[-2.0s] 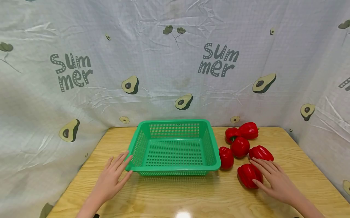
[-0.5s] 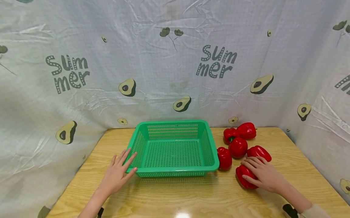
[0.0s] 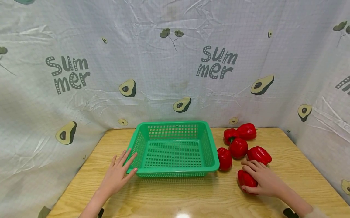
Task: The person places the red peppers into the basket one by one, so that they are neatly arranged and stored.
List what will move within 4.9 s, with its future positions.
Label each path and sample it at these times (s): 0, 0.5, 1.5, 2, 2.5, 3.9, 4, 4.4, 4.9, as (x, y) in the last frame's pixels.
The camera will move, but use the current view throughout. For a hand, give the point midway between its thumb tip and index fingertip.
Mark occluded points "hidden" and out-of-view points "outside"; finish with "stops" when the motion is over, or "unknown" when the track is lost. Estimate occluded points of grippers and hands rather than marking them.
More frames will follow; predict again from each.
red bell pepper: (249, 179) (249, 181) (247, 172) (243, 162) (237, 151) (209, 132) (207, 131) (202, 130) (199, 129)
right hand: (238, 178) (239, 184) (238, 175) (234, 164) (228, 151) (201, 131) (200, 131) (195, 129) (192, 129)

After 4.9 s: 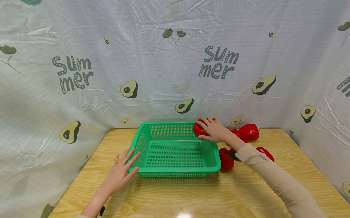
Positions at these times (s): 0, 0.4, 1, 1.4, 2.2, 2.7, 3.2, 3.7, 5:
red bell pepper: (201, 130) (200, 130) (198, 133) (198, 135) (197, 140) stops
right hand: (194, 129) (193, 130) (192, 134) (192, 136) (191, 140) (191, 139) (193, 139) (196, 142) (219, 151)

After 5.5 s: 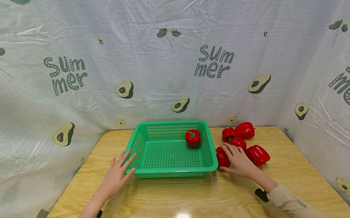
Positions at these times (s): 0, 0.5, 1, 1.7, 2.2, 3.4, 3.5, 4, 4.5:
red bell pepper: (223, 158) (223, 158) (222, 158) (223, 159) (226, 160) (229, 157) (229, 157) (230, 153) (229, 150)
right hand: (218, 156) (218, 156) (217, 157) (218, 161) (220, 161) (225, 158) (224, 157) (224, 152) (222, 149)

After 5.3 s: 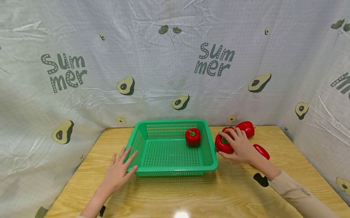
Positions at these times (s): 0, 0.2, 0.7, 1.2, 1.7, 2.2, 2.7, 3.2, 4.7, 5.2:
red bell pepper: (225, 143) (224, 142) (214, 139) (205, 139) (200, 142) (198, 143) (197, 145) (196, 146) (195, 149) (195, 149)
right hand: (216, 143) (214, 141) (205, 139) (196, 138) (191, 141) (190, 145) (189, 145) (188, 148) stops

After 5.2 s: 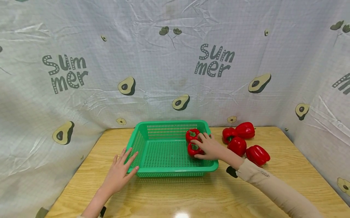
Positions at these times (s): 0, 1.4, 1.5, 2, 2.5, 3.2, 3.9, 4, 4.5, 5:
red bell pepper: (258, 155) (258, 155) (258, 155) (258, 155) (257, 155) (257, 155) (256, 157) (255, 157) (250, 155) (246, 152)
right hand: (190, 149) (237, 149) (243, 151) (254, 157) (249, 159) (252, 158) (249, 161) (248, 160) (240, 155) (237, 152)

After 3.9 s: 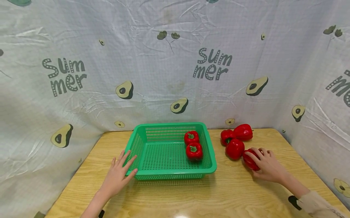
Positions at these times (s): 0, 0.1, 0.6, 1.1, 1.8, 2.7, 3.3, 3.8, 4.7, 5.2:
red bell pepper: (253, 159) (252, 159) (247, 157) (242, 154) (226, 143) (199, 129) (182, 125) (174, 128) (176, 136) (177, 138)
right hand: (246, 163) (246, 162) (237, 158) (234, 154) (217, 143) (190, 131) (174, 123) (166, 126) (167, 136) (168, 141)

